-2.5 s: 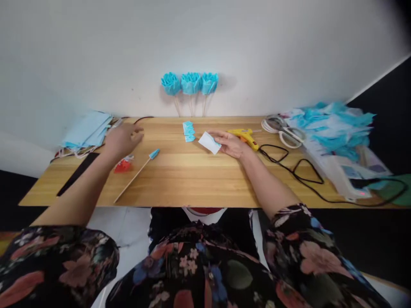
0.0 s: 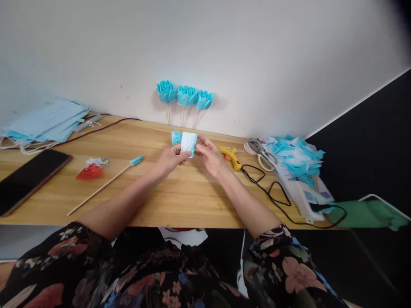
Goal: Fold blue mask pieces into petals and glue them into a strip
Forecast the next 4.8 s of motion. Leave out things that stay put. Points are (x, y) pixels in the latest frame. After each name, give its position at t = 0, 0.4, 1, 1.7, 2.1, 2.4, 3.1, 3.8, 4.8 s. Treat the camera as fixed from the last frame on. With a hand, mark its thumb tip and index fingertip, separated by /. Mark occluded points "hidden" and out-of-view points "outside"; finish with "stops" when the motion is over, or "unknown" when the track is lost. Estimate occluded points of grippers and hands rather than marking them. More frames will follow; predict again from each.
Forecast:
blue and white mask piece: (189, 144) (193, 147) (197, 144) (195, 145) (190, 145) (192, 152) (194, 153) (187, 147) (188, 148)
left hand: (193, 154)/(188, 155) (187, 148)/(182, 150) (189, 145)/(189, 141) (192, 150)/(189, 152) (185, 144)/(186, 145) (190, 148)/(190, 154) (192, 155)/(192, 154) (185, 144)/(183, 148) (189, 152)/(187, 152)
right hand: (195, 145)/(193, 137) (198, 152)/(197, 141) (199, 151)/(200, 147) (197, 152)/(199, 149) (198, 151)/(199, 147) (199, 151)/(197, 141) (197, 151)/(198, 141) (196, 156)/(196, 138) (192, 159)/(189, 160)

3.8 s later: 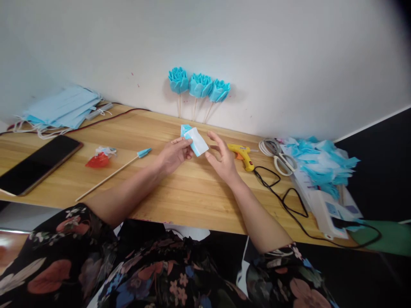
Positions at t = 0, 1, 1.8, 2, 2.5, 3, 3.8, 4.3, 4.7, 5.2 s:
left hand: (195, 139)/(192, 143) (198, 148)/(196, 148) (201, 151)/(199, 151) (200, 151)/(199, 150) (201, 152)/(200, 140) (198, 151)/(198, 140) (197, 149)/(199, 139) (197, 144)/(197, 136) (201, 149)/(195, 153) (202, 150)/(196, 151)
right hand: (205, 153)/(207, 133) (200, 156)/(198, 156) (204, 151)/(206, 151) (203, 151)/(206, 142) (203, 151)/(204, 139) (206, 149)/(206, 142) (205, 150)/(206, 152) (207, 147)/(210, 138) (205, 149)/(206, 139) (203, 150)/(205, 137)

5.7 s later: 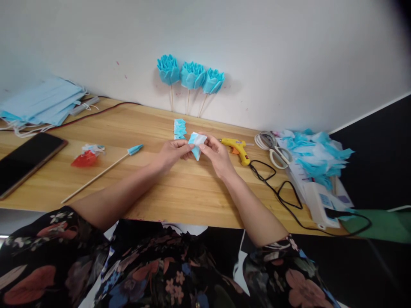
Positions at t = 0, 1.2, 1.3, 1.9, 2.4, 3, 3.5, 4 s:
blue and white mask piece: (196, 144) (195, 154) (194, 153) (194, 152) (193, 153) (191, 148) (192, 144) (195, 142)
left hand: (197, 145)/(192, 153) (199, 144)/(191, 154) (198, 144)/(190, 154) (197, 144)/(192, 152) (195, 144)/(192, 149) (191, 140)/(189, 147) stops
right hand: (198, 145)/(196, 136) (201, 149)/(199, 149) (202, 148)/(198, 149) (196, 149)/(194, 143) (198, 149)/(193, 142) (199, 147)/(199, 144) (191, 150)/(193, 152) (198, 147)/(198, 148)

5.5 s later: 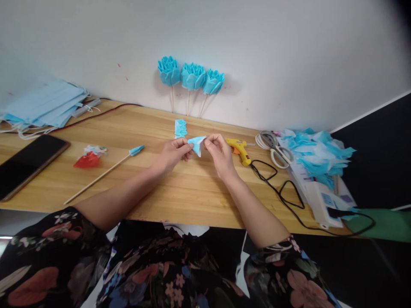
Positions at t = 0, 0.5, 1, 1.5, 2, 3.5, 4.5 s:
right hand: (205, 140)/(206, 143) (200, 144)/(203, 147) (201, 144)/(205, 148) (205, 139)/(206, 143) (198, 146)/(201, 149) (205, 139)/(202, 134) (203, 143)/(200, 132)

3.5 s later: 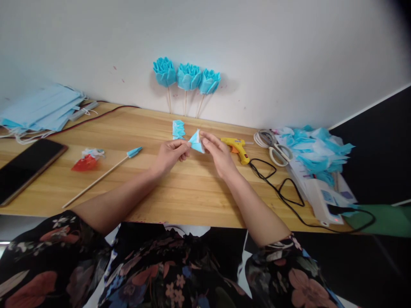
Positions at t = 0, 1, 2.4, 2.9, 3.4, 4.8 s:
blue and white mask piece: (196, 142) (200, 142) (193, 144) (189, 136) stops
yellow hot glue gun: (238, 145) (238, 145) (238, 145) (236, 145) (243, 117) (225, 136)
left hand: (193, 144)/(188, 154) (192, 138)/(189, 146) (194, 144)/(187, 148) (191, 139)/(182, 141) stops
right hand: (202, 139)/(199, 134) (201, 143)/(198, 132) (210, 138)/(207, 128) (236, 155)/(239, 154) (237, 135)/(240, 128) (226, 141)/(220, 152)

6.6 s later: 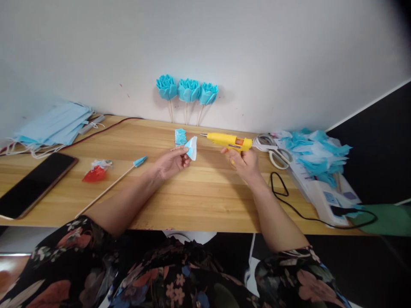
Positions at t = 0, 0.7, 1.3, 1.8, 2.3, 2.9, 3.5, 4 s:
blue and white mask piece: (191, 148) (189, 143) (189, 144) (188, 143) (183, 138) (189, 143) stops
yellow hot glue gun: (231, 142) (223, 147) (221, 148) (220, 150) (224, 147) (229, 138) (227, 136) (224, 138)
left hand: (191, 148)/(184, 151) (189, 144)/(182, 149) (189, 144)/(182, 149) (188, 143)/(180, 149) (183, 139)/(175, 146) (188, 143)/(180, 149) stops
right hand: (226, 149)/(221, 154) (221, 153)/(220, 162) (219, 155)/(222, 164) (218, 156)/(222, 163) (223, 153)/(217, 158) (239, 136)/(224, 148) (222, 151)/(222, 136) (225, 152)/(222, 139)

